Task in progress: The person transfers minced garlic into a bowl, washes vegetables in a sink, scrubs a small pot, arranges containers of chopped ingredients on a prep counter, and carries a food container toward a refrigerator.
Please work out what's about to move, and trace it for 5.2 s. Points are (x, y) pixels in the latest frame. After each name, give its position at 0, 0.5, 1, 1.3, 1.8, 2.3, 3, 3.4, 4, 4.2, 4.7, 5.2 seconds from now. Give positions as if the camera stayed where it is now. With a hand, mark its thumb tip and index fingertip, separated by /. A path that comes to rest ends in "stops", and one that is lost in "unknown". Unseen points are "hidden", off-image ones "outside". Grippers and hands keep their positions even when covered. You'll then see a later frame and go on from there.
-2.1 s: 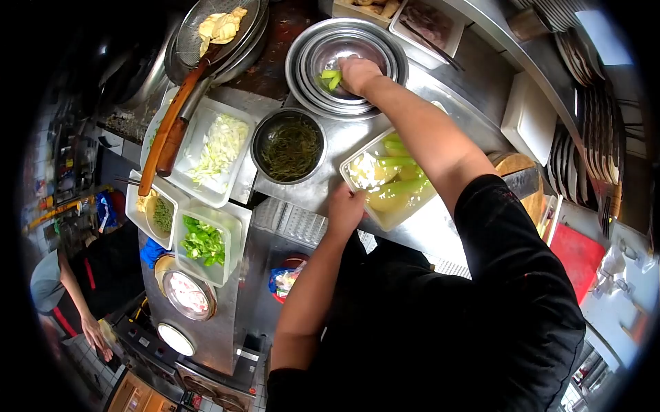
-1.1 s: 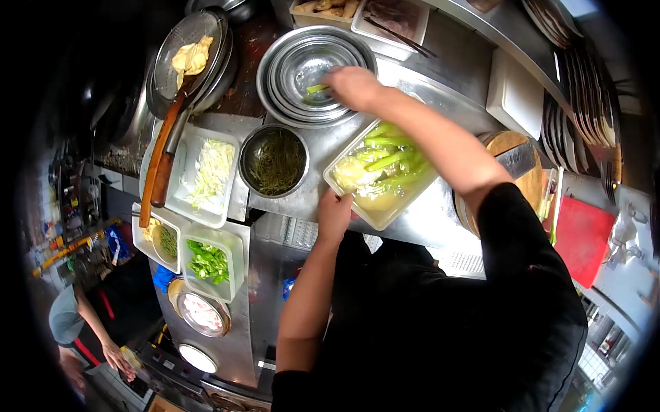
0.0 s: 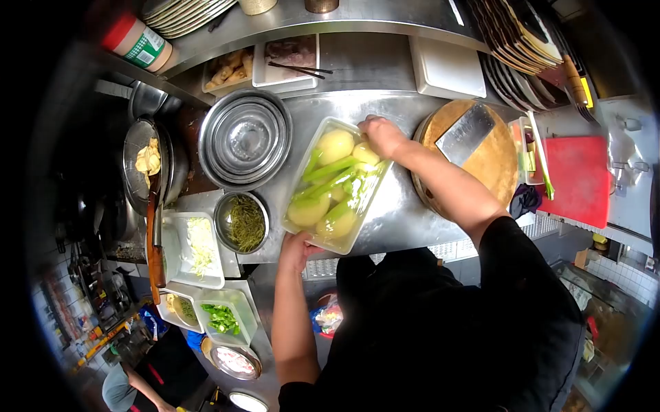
clear tub of peeled potatoes and green stalks: (338, 185) (351, 172) (369, 123) (377, 97) (372, 74) (352, 62) (354, 59) (354, 59) (354, 59) (354, 59) (354, 59) hidden
white lidded plastic box: (449, 68) (449, 68) (449, 68) (449, 68) (443, 76) (421, 70) (429, 64) (429, 64) (429, 64) (429, 64) (429, 64) hidden
left hand: (309, 233)/(311, 221) (322, 225)/(323, 211) (350, 174)/(353, 166) (365, 148)/(367, 141) (364, 105)/(364, 99) (340, 79)/(344, 81) (364, 285)/(346, 283) (369, 347)/(364, 347) (452, 352)/(454, 351) (445, 362)/(447, 360) (407, 395)/(409, 392) outside
right hand: (369, 137)/(364, 133) (380, 117)/(376, 116) (387, 72)/(381, 70) (430, 67)/(428, 63) (477, 77)/(477, 69) (456, 70)/(454, 65) (475, 205)/(486, 175) (407, 279)/(391, 277) (412, 394)/(396, 404) (408, 399)/(395, 406) (362, 411)/(349, 411) outside

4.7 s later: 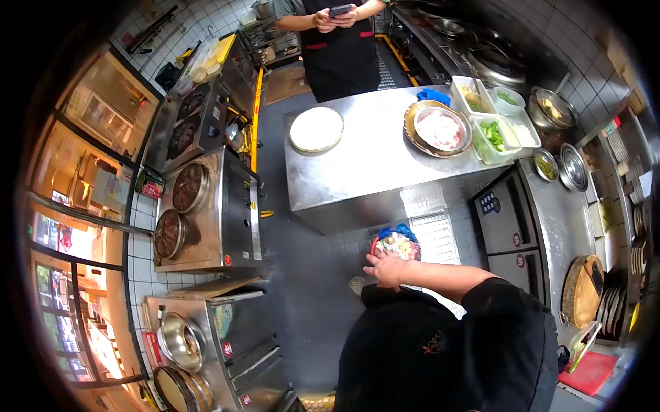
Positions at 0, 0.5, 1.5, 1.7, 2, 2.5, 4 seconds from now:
left hand: (333, 357)/(330, 358) (256, 319)/(251, 318) (204, 149)/(204, 146) (212, 116)/(211, 115) (220, 94)/(219, 94) (233, 54)/(232, 54) (224, 38)/(221, 40)
right hand: (379, 286)/(364, 269) (272, 241)/(261, 226) (248, 134)/(249, 127) (250, 101)/(251, 94) (251, 75)/(253, 70) (261, 46)/(266, 42) (232, 24)/(231, 24)

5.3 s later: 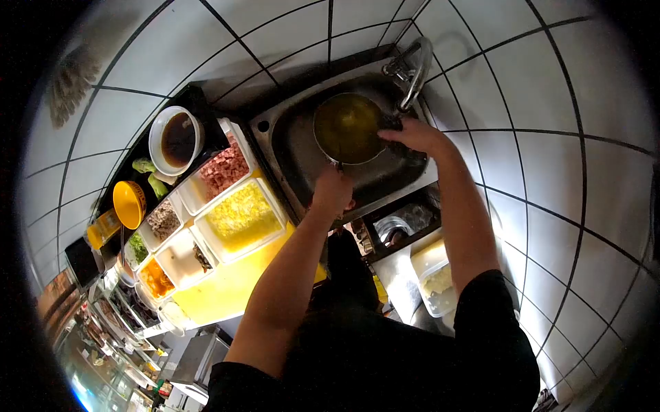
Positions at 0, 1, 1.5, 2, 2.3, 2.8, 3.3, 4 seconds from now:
steel ladle with yellow handle: hidden (305, 166) (319, 153) (318, 151) (319, 154) stops
steel wool scourer: (396, 134) (348, 124) (335, 141) (362, 110) (326, 132) (355, 115) (361, 150) (368, 112)
left hand: (349, 175)/(347, 174) (325, 211)/(315, 200) (340, 182)/(331, 187) (339, 183)/(329, 183) (344, 186)/(333, 185) stops
right hand: (378, 137)/(391, 131) (357, 124)/(353, 111) (331, 127)/(326, 134) (367, 117)/(371, 112) (322, 133)/(324, 130) (371, 128)/(366, 123) (363, 152)/(369, 151) (374, 104)/(373, 106)

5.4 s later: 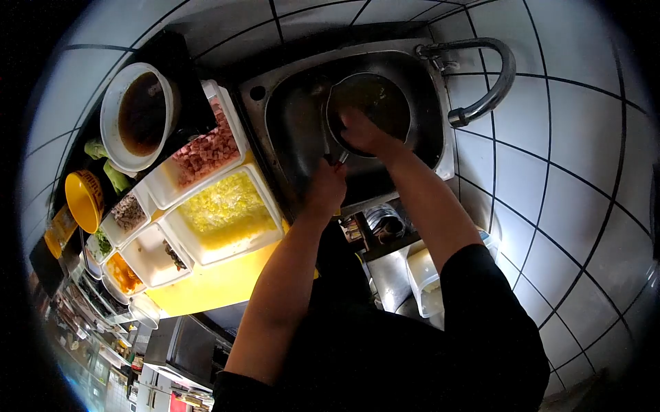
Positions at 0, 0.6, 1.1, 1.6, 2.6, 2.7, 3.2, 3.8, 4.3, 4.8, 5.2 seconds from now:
small steel saucepan with red handle: (368, 115) (368, 116) (366, 114) (373, 118) (375, 132) (380, 128) (375, 116) (360, 136) (356, 126) (371, 125) (406, 147)
steel ladle with yellow handle: (324, 134) (324, 134) (324, 131) (327, 133) (341, 167) (344, 166) (330, 138) (334, 143) (333, 131) (316, 157) (350, 169)
steel wool scourer: (343, 122) (361, 122) (364, 113) (353, 139) (385, 119) (417, 108) (365, 161) (390, 92) (390, 98) (435, 96) (387, 116)
left hand: (342, 165)/(330, 167) (343, 167)/(330, 168) (343, 167)/(327, 169) (345, 168)/(330, 168) (364, 184)/(361, 193) (365, 187)/(361, 194) (351, 215)/(340, 199) (334, 228)/(323, 208) (336, 212)/(323, 199) (343, 219)/(334, 207) (369, 223)/(364, 219)
right hand: (340, 132)/(335, 116) (349, 136)/(342, 118) (367, 114)/(354, 101) (345, 133)/(344, 128) (388, 113)/(383, 112) (412, 108)/(413, 105) (384, 136)/(364, 130) (394, 84)/(386, 80) (382, 113)/(390, 94) (426, 92)/(444, 71) (400, 96)/(391, 98)

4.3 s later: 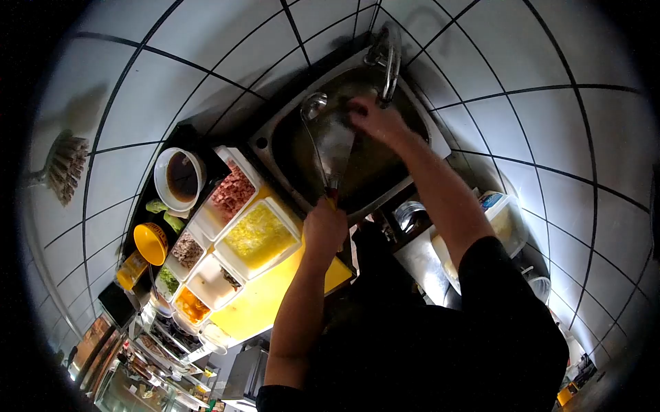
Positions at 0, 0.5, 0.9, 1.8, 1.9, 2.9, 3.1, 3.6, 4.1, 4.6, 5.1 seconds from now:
small steel saucepan with red handle: (332, 142) (340, 137) (374, 142) (349, 142) (348, 134) (323, 143) (327, 151) (307, 283) (173, 359) (173, 345) (173, 341)
steel ladle with yellow handle: (317, 152) (309, 175) (337, 176) (315, 182) (316, 172) (316, 156) (323, 171) (226, 331) (199, 388) (190, 365) (179, 354)
steel wool scourer: (354, 110) (388, 90) (360, 122) (356, 122) (362, 147) (394, 112) (401, 105) (393, 115) (384, 127) (382, 135) (382, 134)
left hand: (338, 212)/(328, 205) (344, 216)/(337, 209) (366, 214)/(365, 213) (346, 214)/(346, 213) (348, 207)/(348, 205) (329, 233)/(316, 222) (330, 243)/(312, 223) (286, 341)/(281, 325) (216, 387)/(208, 381) (196, 360)/(194, 356) (185, 364)/(188, 360)
right hand: (352, 124)/(354, 107) (378, 92)/(387, 68) (361, 105)/(361, 110) (361, 143)/(355, 134) (354, 148)/(354, 140) (386, 114)/(389, 96) (393, 138)/(389, 118) (391, 173)/(401, 144) (351, 210)/(358, 197) (350, 230)/(368, 206) (300, 279)/(308, 254)

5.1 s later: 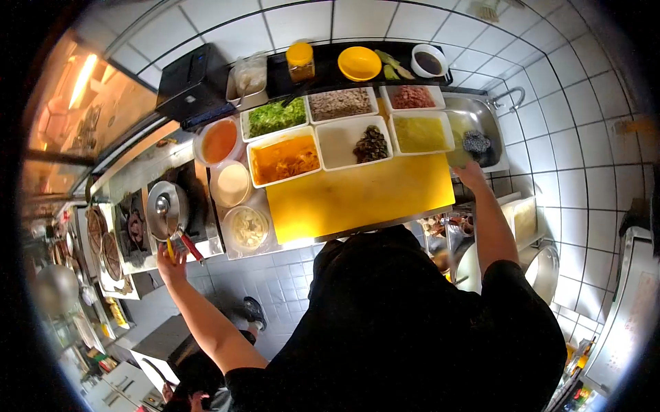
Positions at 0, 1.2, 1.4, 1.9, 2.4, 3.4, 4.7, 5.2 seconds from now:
white tub of dark chopped food: (354, 143) (354, 143) (354, 142) (362, 171) (342, 202) (316, 192) (352, 104) (352, 104)
white tub of brown minced food: (340, 104) (340, 104) (340, 104) (340, 104) (341, 104) (429, 157) (413, 185) (390, 190)
left hand: (160, 246)/(168, 244) (352, 170)/(351, 173) (349, 162)/(349, 165) (358, 196)/(357, 194) (335, 232)/(336, 229) (308, 225)/(309, 219) (382, 188)/(369, 187) (362, 204)/(359, 208)
right hand: (450, 167)/(456, 157) (458, 137)/(456, 136) (457, 133)/(455, 131) (442, 121)/(441, 113) (372, 107)/(377, 105) (467, 169)/(461, 172) (467, 137)/(468, 141) (442, 100)/(446, 104)

